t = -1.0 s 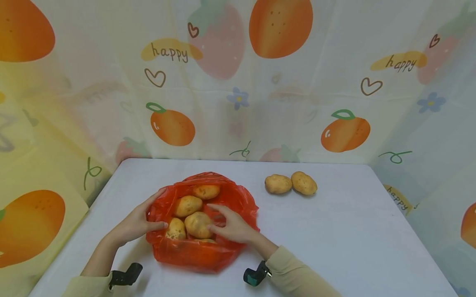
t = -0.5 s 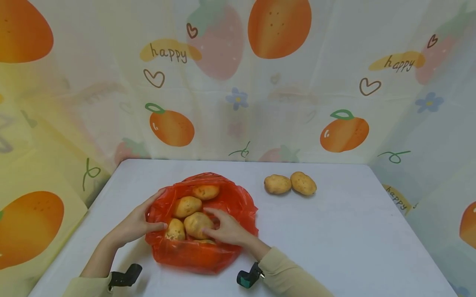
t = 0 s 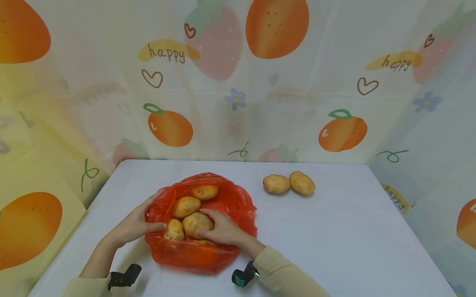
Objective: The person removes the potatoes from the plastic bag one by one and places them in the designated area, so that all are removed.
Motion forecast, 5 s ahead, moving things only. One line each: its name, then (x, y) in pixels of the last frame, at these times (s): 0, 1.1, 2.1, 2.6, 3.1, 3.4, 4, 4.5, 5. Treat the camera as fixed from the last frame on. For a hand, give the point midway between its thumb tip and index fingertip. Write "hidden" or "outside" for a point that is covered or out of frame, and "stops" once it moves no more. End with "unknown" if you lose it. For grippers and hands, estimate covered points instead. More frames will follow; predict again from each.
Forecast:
round yellow potato: (198, 225) (201, 223) (209, 221) (212, 216) (220, 207) (230, 200) (254, 194) (274, 193) (293, 190)
right hand: (193, 219) (197, 219) (205, 217) (210, 213) (219, 205) (229, 197) (254, 192) (273, 191) (292, 187)

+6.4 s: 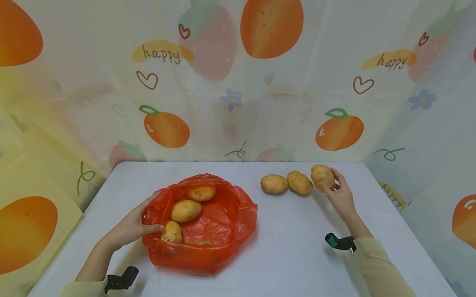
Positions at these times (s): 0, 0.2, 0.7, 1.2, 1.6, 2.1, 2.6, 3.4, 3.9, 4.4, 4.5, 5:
right hand: (321, 175) (322, 175) (320, 177) (318, 179) (318, 179) (318, 180) (318, 179) (322, 178) (317, 175) (305, 172) (302, 171) (283, 174)

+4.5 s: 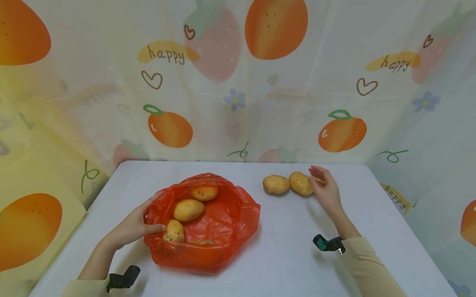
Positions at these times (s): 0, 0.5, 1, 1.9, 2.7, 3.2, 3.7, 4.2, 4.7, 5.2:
right hand: (305, 172) (285, 174) (264, 178) (220, 200) (202, 224) (201, 232) (199, 239) (199, 245) stops

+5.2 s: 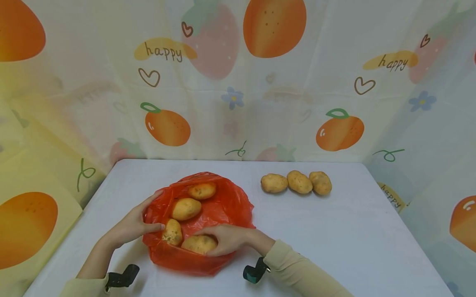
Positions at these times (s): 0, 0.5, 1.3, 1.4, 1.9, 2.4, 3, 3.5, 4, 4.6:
large oval potato: (199, 245) (202, 238) (205, 231) (205, 230) (207, 228) (213, 221) (228, 203) (242, 195) (258, 191) (270, 194)
right hand: (196, 244) (198, 235) (200, 227) (200, 227) (202, 225) (210, 217) (226, 201) (239, 193) (255, 189) (267, 191)

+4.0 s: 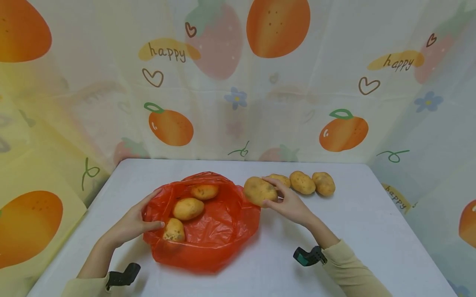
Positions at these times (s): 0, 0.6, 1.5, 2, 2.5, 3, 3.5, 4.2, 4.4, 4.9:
large oval potato: (260, 191) (273, 194) (285, 201) (293, 202) (295, 204) (293, 204) (294, 203) stops
right hand: (257, 190) (270, 191) (282, 198) (290, 199) (292, 200) (290, 201) (291, 200) stops

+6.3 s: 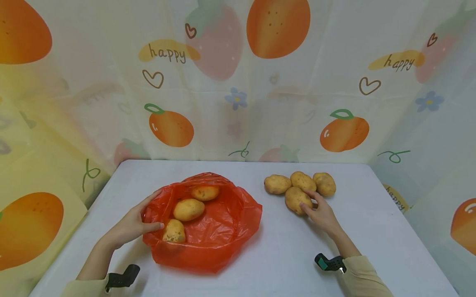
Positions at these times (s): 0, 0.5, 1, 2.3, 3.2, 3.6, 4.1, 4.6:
right hand: (297, 197) (301, 195) (295, 190) (242, 195) (206, 211) (196, 216) (184, 221) (175, 226)

